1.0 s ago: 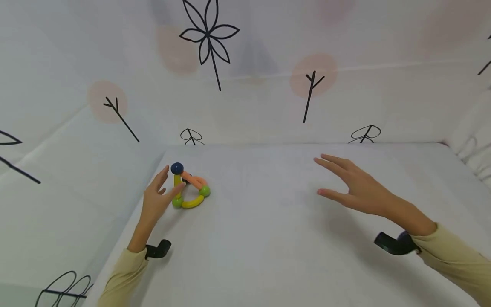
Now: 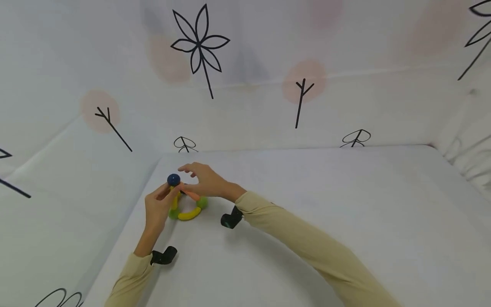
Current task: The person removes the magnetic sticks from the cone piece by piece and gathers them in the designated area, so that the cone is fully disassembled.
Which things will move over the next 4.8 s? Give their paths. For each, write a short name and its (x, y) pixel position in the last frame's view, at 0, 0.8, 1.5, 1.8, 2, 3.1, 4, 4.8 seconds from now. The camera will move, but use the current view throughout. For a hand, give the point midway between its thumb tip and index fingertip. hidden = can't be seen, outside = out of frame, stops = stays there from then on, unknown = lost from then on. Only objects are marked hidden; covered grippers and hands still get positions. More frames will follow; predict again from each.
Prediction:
dark blue magnetic ball: (173, 180) (176, 179) (202, 165) (225, 169) (234, 171) stops
straight yellow magnetic stick: (175, 201) (177, 201) (177, 199) (177, 198) (177, 199) (178, 198) (163, 204) (153, 218)
left hand: (182, 183) (184, 184) (185, 182) (185, 183) (185, 183) (187, 184) (165, 197) (153, 217)
right hand: (185, 180) (176, 178) (205, 166) (229, 168) (237, 170) (242, 172) (196, 183) (191, 189)

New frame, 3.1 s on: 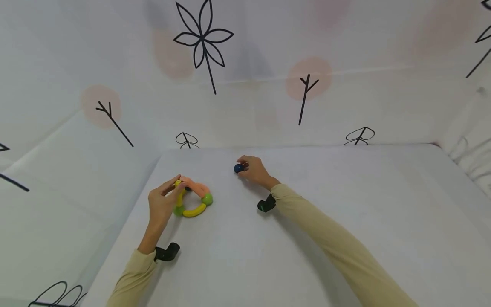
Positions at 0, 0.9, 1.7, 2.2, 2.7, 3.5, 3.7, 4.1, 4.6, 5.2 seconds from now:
straight orange magnetic stick: (195, 188) (195, 188) (189, 184) (203, 188) (217, 197) (221, 208) stops
straight yellow magnetic stick: (180, 194) (164, 200) (154, 215) (159, 222) (163, 224) stops
straight orange magnetic stick: hidden hidden (182, 184) (182, 184) (182, 184) (181, 183) (180, 180) (179, 173) stops
left hand: (189, 180) (167, 194) (154, 214) (161, 225) (166, 227) (185, 184) (184, 178) (180, 168) (183, 170) (194, 186)
right hand: (244, 169) (198, 180) (193, 186) (206, 188) (223, 199) (233, 212) (234, 213) (234, 212) (234, 212) (235, 208)

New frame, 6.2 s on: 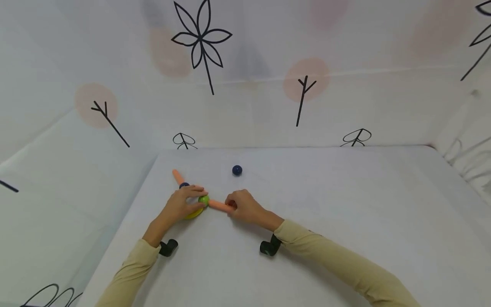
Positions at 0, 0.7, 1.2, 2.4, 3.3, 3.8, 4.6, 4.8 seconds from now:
straight orange magnetic stick: (221, 206) (241, 208) (259, 187) (268, 168) stops
straight yellow magnetic stick: hidden hidden hidden (167, 228) (197, 241) (218, 227) (224, 210) (224, 211)
straight orange magnetic stick: (178, 177) (178, 177) (178, 177) (173, 180) hidden hidden (167, 236) (167, 237)
right hand: (233, 210) (253, 210) (275, 188) (284, 168) (267, 186) (244, 218) (238, 213) (236, 214)

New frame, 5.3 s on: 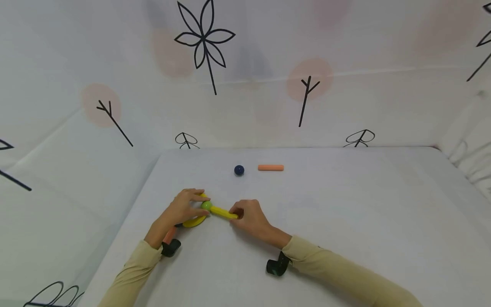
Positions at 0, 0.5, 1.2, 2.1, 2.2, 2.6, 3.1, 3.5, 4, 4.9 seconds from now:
straight yellow magnetic stick: (224, 213) (245, 211) (265, 185) (269, 177) stops
straight orange magnetic stick: (170, 236) (170, 236) (170, 236) (170, 236) (168, 238) (175, 248) (190, 249) (190, 249) (196, 248) (224, 222)
curved orange magnetic stick: hidden hidden hidden hidden hidden hidden hidden (176, 225) (178, 227) (193, 230)
right hand: (236, 218) (258, 213) (281, 188) (286, 178) (286, 178) (287, 178) (283, 177) (263, 192) (239, 224) (238, 225)

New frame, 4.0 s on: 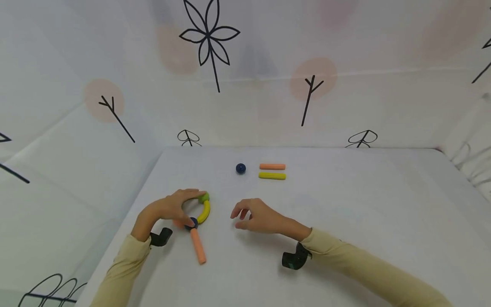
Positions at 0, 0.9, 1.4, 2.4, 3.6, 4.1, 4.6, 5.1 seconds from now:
straight orange magnetic stick: (198, 246) (226, 220) (225, 218) (238, 218) (271, 189) stops
curved orange magnetic stick: (180, 224) (195, 228) (194, 228) (191, 226) (191, 226) (192, 227) (205, 224) (213, 222)
magnetic assembly of yellow curves and balls: (195, 209) (198, 205) (197, 204) (195, 203) hidden (194, 210) (192, 218) (194, 222)
left hand: (206, 210) (212, 205) (217, 215) (213, 211) unknown
right hand: (241, 222) (239, 223) (238, 221) (252, 221) (287, 189) (289, 187) (286, 185) (263, 201)

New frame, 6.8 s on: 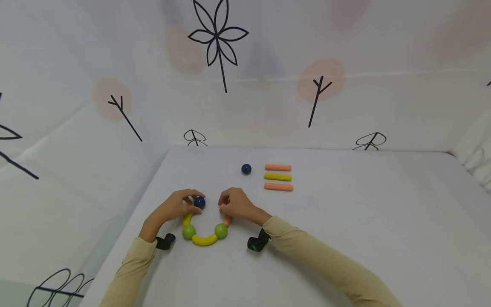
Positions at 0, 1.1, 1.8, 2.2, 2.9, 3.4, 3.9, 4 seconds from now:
curved orange magnetic stick: (227, 218) (244, 223) (245, 231) (245, 231) (248, 226) (255, 217) (278, 202) (283, 196)
left hand: (209, 205) (189, 207) (185, 208) (212, 220) (235, 228) (234, 225) stops
right hand: (227, 209) (253, 218) (256, 229) (256, 230) (259, 225) (266, 220) (290, 203) (295, 198)

